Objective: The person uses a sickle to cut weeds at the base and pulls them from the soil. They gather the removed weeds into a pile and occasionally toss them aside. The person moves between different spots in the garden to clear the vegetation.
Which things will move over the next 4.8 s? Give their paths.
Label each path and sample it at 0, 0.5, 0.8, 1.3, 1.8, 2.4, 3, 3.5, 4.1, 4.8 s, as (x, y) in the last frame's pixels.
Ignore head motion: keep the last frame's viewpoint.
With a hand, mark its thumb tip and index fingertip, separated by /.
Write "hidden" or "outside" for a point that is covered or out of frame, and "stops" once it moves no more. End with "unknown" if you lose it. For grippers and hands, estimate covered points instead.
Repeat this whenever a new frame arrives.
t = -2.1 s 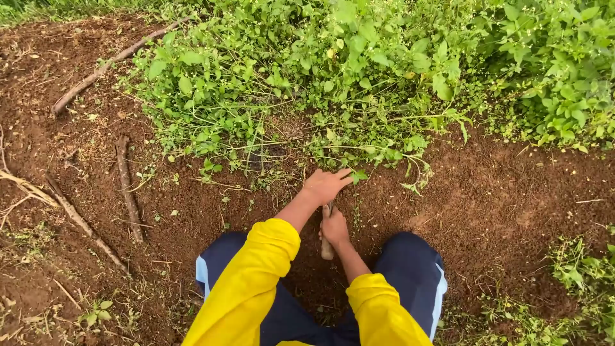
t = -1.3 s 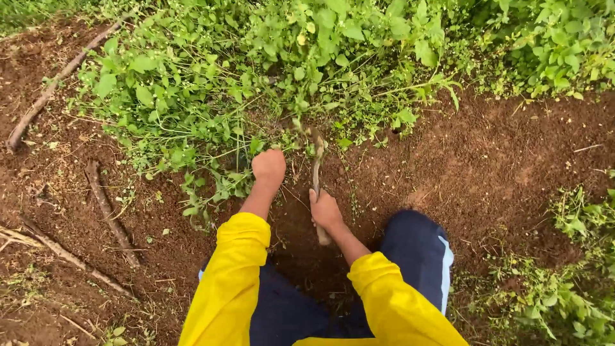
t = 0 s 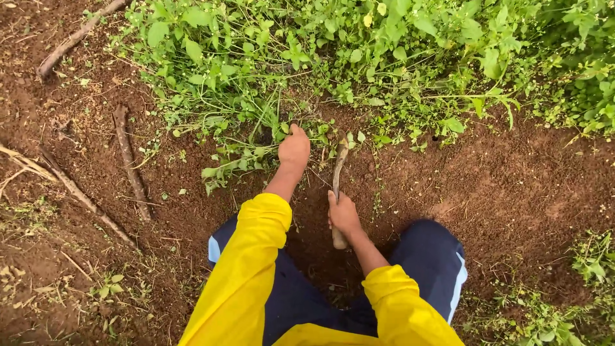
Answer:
sickle with wooden handle: (336, 185) (333, 166) (334, 170) (337, 175) (342, 178) (346, 187) (333, 176) (337, 180) (331, 175) (287, 178)
bunch of thin small-leaved weeds: (252, 157) (258, 171) (260, 174) (269, 179) (294, 171) (294, 196) (285, 193) (287, 194) (288, 194) (268, 194)
left hand: (300, 143)/(296, 134) (299, 145)/(296, 143) (300, 146)/(297, 144) (303, 152)/(301, 150) (323, 180)/(318, 183) (325, 235)/(320, 243) (324, 232)/(326, 223) (323, 235)/(324, 227) (326, 235)/(328, 228) (320, 237)/(324, 229)
right hand: (330, 189)/(327, 203) (327, 175)/(327, 189) (329, 179)/(330, 190) (329, 185)/(330, 196) (338, 188)/(338, 201) (341, 201)/(340, 211) (325, 190)/(326, 198) (329, 190)/(329, 198) (317, 191)/(319, 197) (280, 201)/(287, 199)

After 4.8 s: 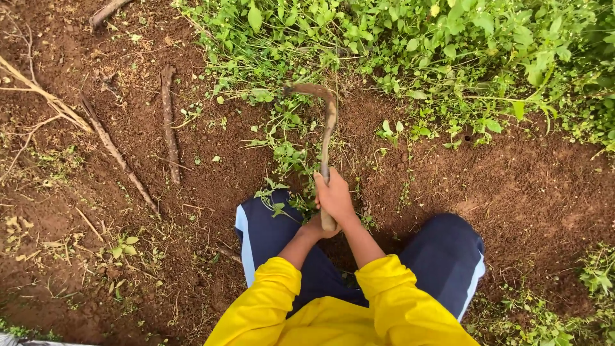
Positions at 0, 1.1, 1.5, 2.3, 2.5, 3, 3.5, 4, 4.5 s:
sickle with wooden handle: (325, 157) (418, 173) (425, 163) (417, 171) (409, 185) (405, 180) (402, 177) (390, 192) (384, 196)
bunch of thin small-leaved weeds: (292, 177) (291, 157) stops
left hand: (340, 224)/(343, 218) (427, 127)/(443, 100) (412, 137)/(422, 133) (406, 140)/(413, 140) (408, 153)/(400, 142) (378, 154)/(374, 149) (366, 159)/(365, 152) (366, 169)/(360, 149) (363, 175)/(355, 146)
right hand: (317, 177)/(320, 178) (411, 178)/(399, 188) (418, 169)/(405, 179) (409, 176)/(398, 187) (401, 188)/(391, 199) (398, 184)/(388, 195) (394, 182)/(384, 193) (384, 197)/(376, 209) (378, 203)/(371, 215)

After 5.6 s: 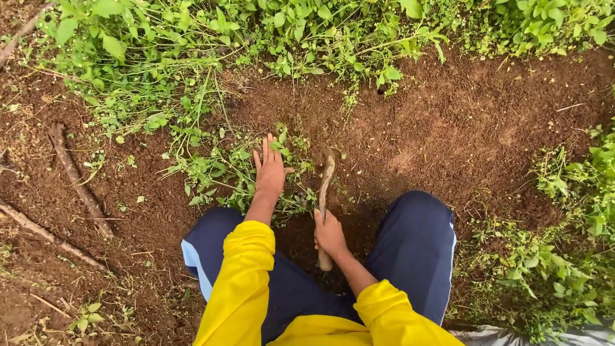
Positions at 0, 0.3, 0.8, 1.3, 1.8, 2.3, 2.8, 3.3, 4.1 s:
sickle with wooden handle: (323, 198) (340, 216) (381, 146) (369, 129) (366, 124) (371, 130) (361, 119) (349, 112) (347, 126)
long-stemmed weed with pointed leaves: (404, 41) (404, 41) (404, 41) (404, 41) (404, 41) (404, 41) (403, 51) (399, 78) (390, 118)
left hand: (291, 172)/(276, 144) (302, 159)/(290, 122) (339, 132)/(338, 111) (336, 131)/(335, 111) (332, 130)/(328, 109) (331, 130)/(327, 110) (331, 129)/(326, 109) (330, 131)/(326, 110) (316, 134)/(308, 115)
right hand: (317, 211)/(313, 226) (333, 227)/(326, 241) (375, 149)/(370, 159) (364, 133)/(358, 146) (361, 129)/(356, 141) (363, 140)/(357, 154) (352, 125)/(347, 139) (343, 121)/(338, 134) (341, 133)/(337, 149)

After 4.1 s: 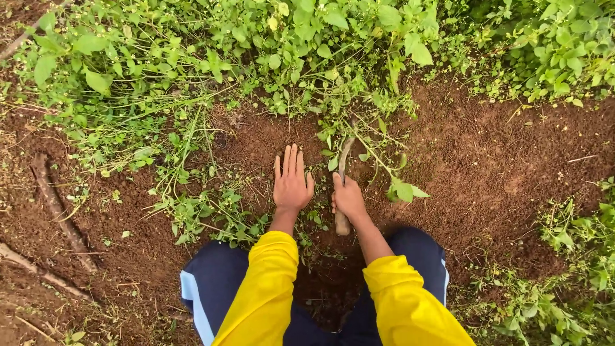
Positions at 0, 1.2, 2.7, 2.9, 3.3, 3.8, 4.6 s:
sickle with wooden handle: (342, 167) (322, 169) (341, 244) (357, 224) (383, 189) (335, 233) (338, 187)
long-stemmed weed with pointed leaves: (386, 169) (362, 163) (365, 236) (343, 241) (362, 232) (305, 269) (305, 269)
left hand: (309, 174)/(301, 153) (304, 175)/(297, 148) (341, 158)/(338, 155) (324, 152)/(334, 152) (344, 204)/(339, 184) (295, 194)/(297, 179) (296, 182)/(288, 159)
right hand: (335, 175)/(330, 190) (318, 173)/(317, 187) (333, 254)/(344, 250) (351, 259)/(355, 247) (367, 208)/(369, 211) (328, 244)/(326, 252) (335, 190)/(331, 203)

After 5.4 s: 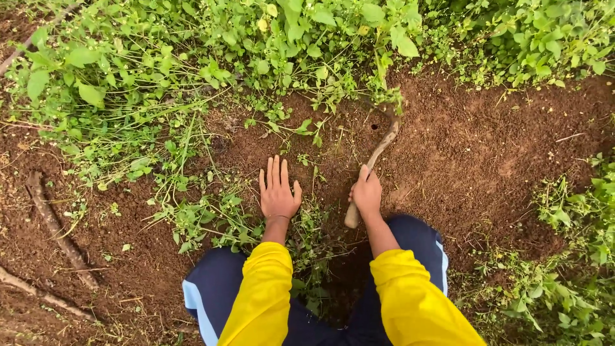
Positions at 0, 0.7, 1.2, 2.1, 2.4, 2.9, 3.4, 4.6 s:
sickle with wooden handle: (372, 161) (386, 121) (379, 119) (378, 132) (380, 124) (374, 143) (368, 157) (373, 157)
broad-leaved weed with yellow leaves: (396, 42) (396, 42) (394, 40) (363, 85) (368, 68) (366, 80) (379, 64) (343, 139)
left hand: (297, 183)/(285, 160) (297, 182)/(289, 160) (297, 182)/(289, 161) (298, 181)/(294, 160) (330, 158)/(327, 138) (327, 155)/(325, 135) (325, 156)/(319, 133) (328, 160)/(317, 132)
right hand: (362, 169)/(355, 180) (377, 126)/(370, 138) (370, 122)/(364, 135) (373, 135)/(365, 150) (372, 132)/(366, 147) (368, 146)/(361, 160) (363, 160)/(355, 174) (366, 160)/(357, 173)

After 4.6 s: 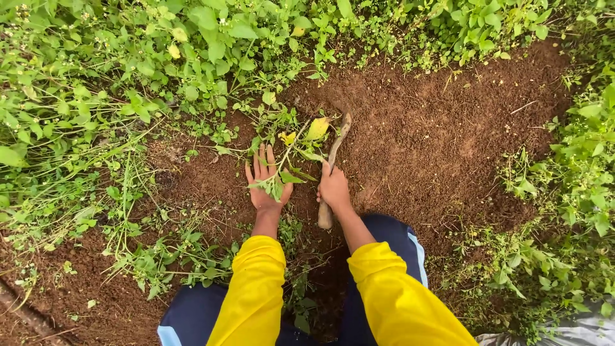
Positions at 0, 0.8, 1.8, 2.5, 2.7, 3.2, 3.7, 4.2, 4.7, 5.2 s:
sickle with wooden handle: (332, 160) (346, 196) (320, 172) (336, 172) (323, 164) (314, 276) (304, 239) (276, 238) (225, 198) (220, 214)
broad-leaved weed with yellow leaves: (292, 152) (281, 152) (278, 188) (276, 197) (276, 196) (273, 259) (266, 309) (236, 298) stops
left hand: (286, 172)/(269, 146) (264, 155)/(261, 144) (270, 191)/(248, 161) (267, 189)/(271, 170) (269, 190)/(270, 171) (263, 235)/(262, 217) (257, 300)/(263, 268) (209, 255)/(210, 244) (216, 265)/(185, 239) (217, 259)/(193, 233)
right hand: (325, 165)/(319, 179) (337, 205)/(330, 215) (316, 178)/(311, 192) (328, 183)/(323, 198) (320, 170)/(316, 186) (315, 288)/(315, 302) (302, 253)/(303, 268) (275, 262)/(284, 250) (222, 214)/(227, 226) (218, 229)/(224, 240)

